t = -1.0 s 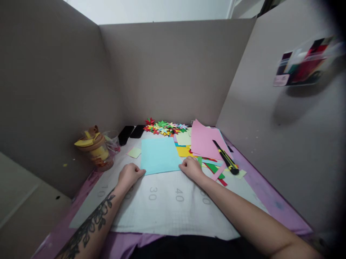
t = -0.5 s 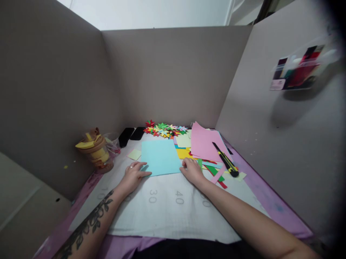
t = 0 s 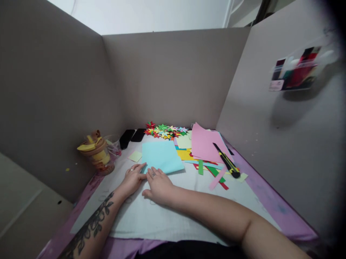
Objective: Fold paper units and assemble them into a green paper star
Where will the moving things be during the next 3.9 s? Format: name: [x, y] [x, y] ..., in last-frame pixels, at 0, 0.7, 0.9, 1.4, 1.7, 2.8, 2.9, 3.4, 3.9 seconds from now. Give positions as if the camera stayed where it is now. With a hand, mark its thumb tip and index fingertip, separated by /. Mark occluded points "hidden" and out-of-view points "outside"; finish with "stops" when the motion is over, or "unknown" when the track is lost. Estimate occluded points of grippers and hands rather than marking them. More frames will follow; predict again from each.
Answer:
left hand: [144, 177]/[150, 176] [144, 182]/[152, 181] [135, 185]/[142, 184] [143, 164]/[139, 156] [149, 165]/[143, 154] stops
right hand: [144, 191]/[147, 173] [181, 183]/[181, 172] [183, 180]/[184, 174] [179, 181]/[176, 170] [180, 177]/[177, 166] [180, 161]/[177, 157] stops

